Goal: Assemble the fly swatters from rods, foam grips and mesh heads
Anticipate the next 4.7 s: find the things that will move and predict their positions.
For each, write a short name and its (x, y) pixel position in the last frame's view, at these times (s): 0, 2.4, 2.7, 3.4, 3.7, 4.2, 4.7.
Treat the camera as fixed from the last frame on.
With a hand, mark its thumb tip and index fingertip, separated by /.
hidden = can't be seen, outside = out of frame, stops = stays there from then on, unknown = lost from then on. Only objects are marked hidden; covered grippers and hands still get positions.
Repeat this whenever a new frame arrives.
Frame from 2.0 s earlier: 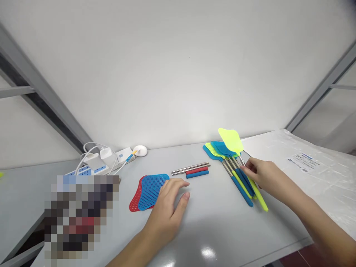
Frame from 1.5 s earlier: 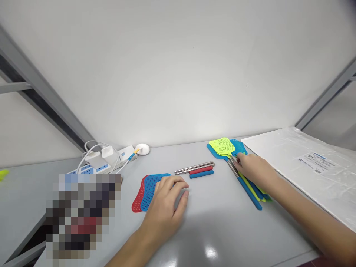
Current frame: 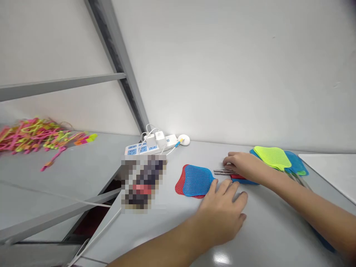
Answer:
blue mesh head: (197, 180) (197, 180) (197, 180) (197, 180) (197, 180) (208, 179) (212, 173)
blue foam grip: (245, 182) hidden (214, 192) (213, 193) (228, 197) hidden hidden
telescopic metal rod: (229, 173) (260, 190) (252, 192) (235, 192) (239, 192) (215, 169) (217, 161)
left hand: (246, 214)/(245, 197) (244, 201)/(232, 195) (229, 184)/(225, 184) (187, 159)/(209, 172) (243, 205)/(233, 193) (217, 196)/(210, 162) (222, 189)/(215, 158)

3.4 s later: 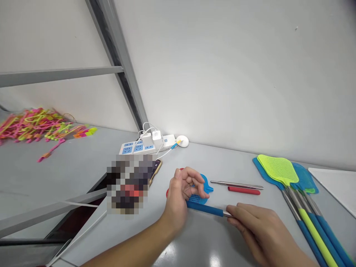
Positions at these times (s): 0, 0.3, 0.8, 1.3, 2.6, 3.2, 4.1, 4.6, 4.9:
blue mesh head: (200, 190) (200, 190) (203, 190) (209, 187) (285, 180) (284, 178) (277, 184) (342, 207) hidden
blue foam grip: (205, 208) (222, 213) hidden hidden hidden hidden hidden hidden (241, 259)
telescopic metal rod: (229, 215) (235, 212) (210, 179) (211, 172) (235, 198) (236, 201) (234, 206) (240, 215) (269, 242)
left hand: (179, 168)/(203, 184) (237, 227)/(228, 209) (210, 209)/(206, 170) (216, 203)/(212, 167) (232, 206)/(233, 225) (233, 207)/(236, 229) (233, 210)/(224, 234) (244, 224)/(237, 236) outside/(253, 261)
right hand: (235, 221)/(224, 220) (236, 219)/(226, 211) (249, 203)/(243, 187) (241, 211)/(234, 197) (292, 172)/(289, 177) (289, 171)/(286, 176) (274, 178)/(279, 198) (246, 210)/(246, 225) (286, 220)/(273, 226)

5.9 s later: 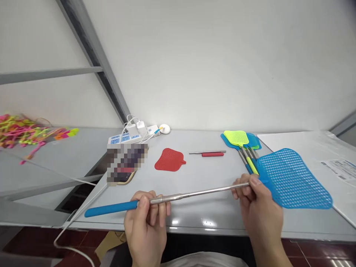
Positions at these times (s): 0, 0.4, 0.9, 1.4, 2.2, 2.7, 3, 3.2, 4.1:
blue mesh head: (293, 180) (286, 170) (308, 176) outside hidden hidden hidden hidden hidden
blue foam grip: (111, 208) (105, 187) (130, 206) (132, 208) outside (26, 207) (117, 200) (135, 205) (144, 192)
telescopic metal rod: (195, 194) (194, 185) (214, 195) (217, 213) (192, 209) (196, 200) (250, 203) (271, 210) (275, 228)
left hand: (145, 195)/(149, 210) (131, 183)/(141, 196) (163, 193)/(171, 214) (208, 202)/(209, 225) (120, 193)/(120, 217) (123, 190)/(134, 192) (180, 194)/(187, 196) (186, 195)/(193, 196) (149, 184)/(168, 191)
right hand: (247, 176)/(251, 193) (256, 173)/(262, 192) (227, 190)/(232, 208) (223, 203)/(230, 229) (306, 207)/(313, 237) (320, 204)/(311, 216) (306, 198)/(297, 203) (258, 200)/(251, 204) (248, 202)/(242, 206)

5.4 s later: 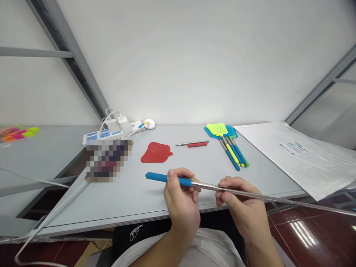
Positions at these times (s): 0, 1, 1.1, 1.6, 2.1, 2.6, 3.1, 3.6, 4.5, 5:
blue mesh head: hidden outside outside (335, 186) (347, 227) (286, 169) (275, 163) (271, 168) (249, 107) (223, 128)
blue foam grip: (169, 179) (147, 171) (143, 170) (163, 182) (166, 176) (133, 164) (143, 169) (185, 177) (252, 170) (239, 160)
telescopic metal rod: (264, 197) (232, 177) (230, 174) (230, 182) (227, 194) (194, 166) (198, 167) (214, 175) (252, 135) (229, 141)
left hand: (170, 172)/(191, 177) (142, 165)/(167, 166) (135, 164)/(162, 165) (158, 173)/(182, 177) (166, 171)/(190, 172) (129, 158)/(152, 155) (112, 157)/(117, 158) (171, 159)/(180, 163) (206, 179)/(213, 171) (169, 165)/(171, 158)
right hand: (220, 192)/(220, 184) (241, 177)/(238, 174) (244, 174)/(242, 171) (228, 182)/(228, 180) (212, 193)/(214, 188) (251, 172)/(246, 176) (261, 171)/(263, 181) (251, 176)/(253, 186) (245, 140)/(239, 145) (227, 142)/(230, 139)

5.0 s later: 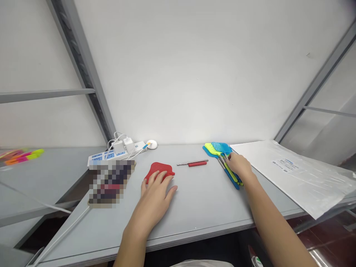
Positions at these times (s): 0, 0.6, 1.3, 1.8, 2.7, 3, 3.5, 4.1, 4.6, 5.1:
red foam grip: (197, 164) (197, 164) (199, 185) (193, 182) (181, 171) (192, 173) (194, 176) (184, 190) (163, 207) (171, 212)
telescopic metal rod: (192, 162) (192, 162) (186, 169) (201, 173) (193, 163) (208, 155) (204, 158) (213, 164) (195, 187) (196, 197)
left hand: (174, 186)/(175, 178) (188, 193)/(187, 185) (201, 204)/(199, 198) (201, 201)/(203, 188) (183, 178)/(182, 174) (188, 181)/(190, 182) (194, 183)/(195, 183) (194, 187)/(194, 187) (150, 196)/(162, 193) (130, 187)/(171, 194)
right hand: (226, 161)/(229, 158) (194, 159)/(193, 155) (183, 176)/(183, 171) (189, 172)/(190, 168) (186, 149)/(186, 161) (222, 132)/(211, 143) (222, 135)/(212, 145) (223, 145)/(215, 162) (217, 146)/(218, 163) (228, 155)/(215, 177)

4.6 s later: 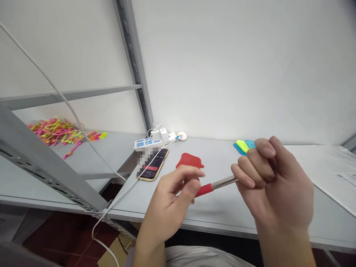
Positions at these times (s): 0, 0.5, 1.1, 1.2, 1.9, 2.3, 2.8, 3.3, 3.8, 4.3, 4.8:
red mesh head: (190, 162) (190, 162) (190, 162) (188, 161) (261, 179) (298, 185) (292, 183) (297, 183) (292, 185) (313, 204) (344, 235)
red foam grip: (201, 191) (210, 196) (177, 170) (173, 170) (215, 193) (247, 201) (234, 194) (235, 194) (231, 196) (221, 208) (231, 189)
telescopic metal rod: (231, 179) (235, 189) (187, 154) (184, 153) (233, 185) (265, 195) (253, 190) (254, 189) (248, 192) (246, 206) (272, 204)
left hand: (195, 177)/(203, 177) (176, 166)/(212, 180) (185, 170)/(182, 178) (180, 169)/(179, 176) (220, 194)/(216, 203) (253, 203)/(247, 211) (242, 195)/(237, 206) (243, 196)/(239, 206) (242, 197)/(237, 208) (241, 212)/(235, 228) (221, 189)/(221, 176)
right hand: (272, 138)/(275, 157) (293, 149)/(273, 170) (192, 142)/(189, 138) (180, 162)/(188, 147) (260, 178)/(255, 177) (301, 190)/(291, 194) (298, 188)/(289, 191) (299, 189)/(291, 190) (287, 188)/(281, 195) (264, 205)/(264, 220) (288, 201)/(282, 220)

